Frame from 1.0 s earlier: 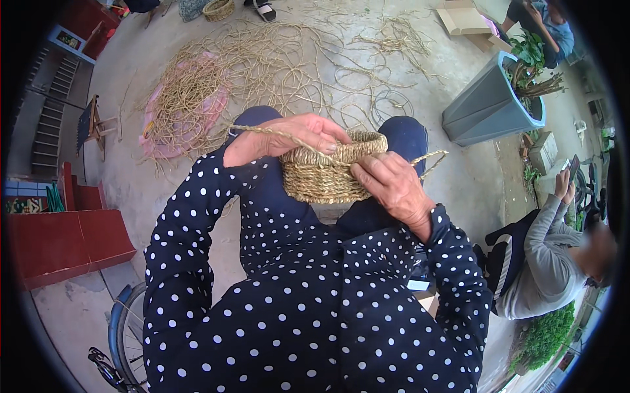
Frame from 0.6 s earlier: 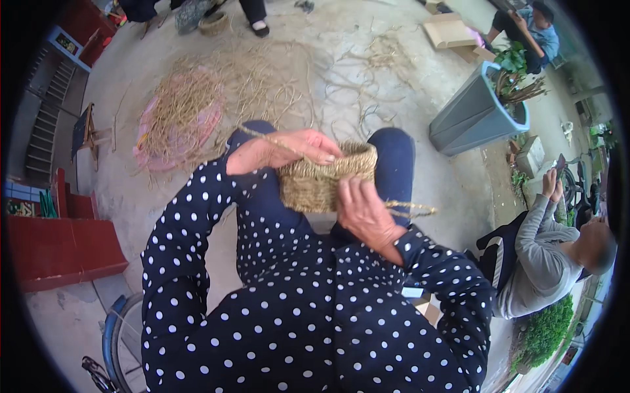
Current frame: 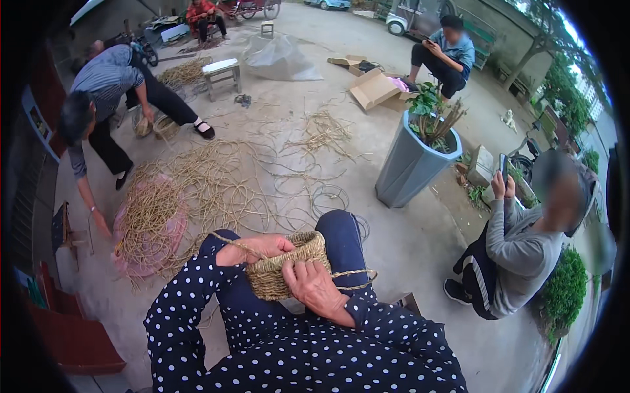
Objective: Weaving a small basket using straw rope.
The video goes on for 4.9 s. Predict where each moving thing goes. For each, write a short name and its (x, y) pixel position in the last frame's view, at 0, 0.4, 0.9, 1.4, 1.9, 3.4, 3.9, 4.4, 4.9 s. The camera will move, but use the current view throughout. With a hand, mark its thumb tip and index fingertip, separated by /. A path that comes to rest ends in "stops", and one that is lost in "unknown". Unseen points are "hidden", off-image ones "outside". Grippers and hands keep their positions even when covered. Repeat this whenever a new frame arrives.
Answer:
small woven straw basket: (286, 266) (288, 262) (285, 271) (287, 262) (287, 264) (283, 262) (272, 253) (284, 261) (288, 258)
straw rope weaving strand: (251, 251) (243, 230) (268, 201) (315, 202) (324, 195) hidden hidden hidden hidden
left hand: (292, 264)/(298, 266) (230, 215)/(230, 215) (246, 171)/(243, 159) (282, 248)/(276, 244) (285, 239)/(286, 243) (302, 300)/(300, 293) (318, 289)/(313, 270) (263, 230)/(261, 205) (270, 218)/(270, 213)
right hand: (295, 278)/(289, 262) (306, 281)/(307, 267) (277, 239)/(285, 245) (322, 174)/(326, 178) (334, 161)/(331, 162) (331, 269)/(331, 264) (312, 260)/(321, 232) (316, 267)/(321, 243) (321, 261)/(324, 237)

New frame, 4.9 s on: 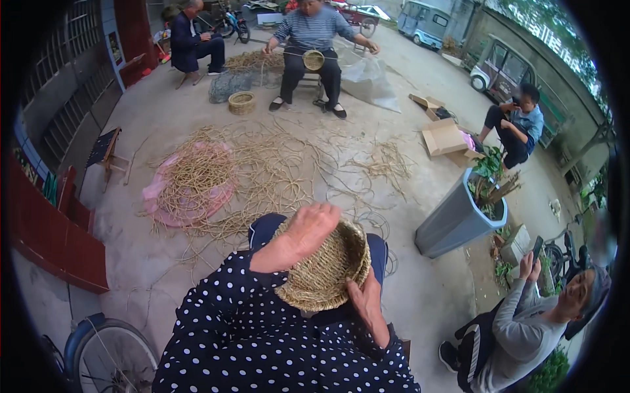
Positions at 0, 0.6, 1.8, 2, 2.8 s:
small woven straw basket: (323, 263) (314, 271) (303, 282) (305, 282) (287, 262)
left hand: (323, 221)/(326, 217) (290, 233)/(291, 224) (279, 252)/(294, 232) (279, 254)/(295, 232) (247, 246)/(247, 231)
right hand: (350, 278)/(361, 258) (353, 275)/(364, 244) (344, 269)/(348, 256) (346, 267)/(349, 255) (332, 271)/(326, 256)

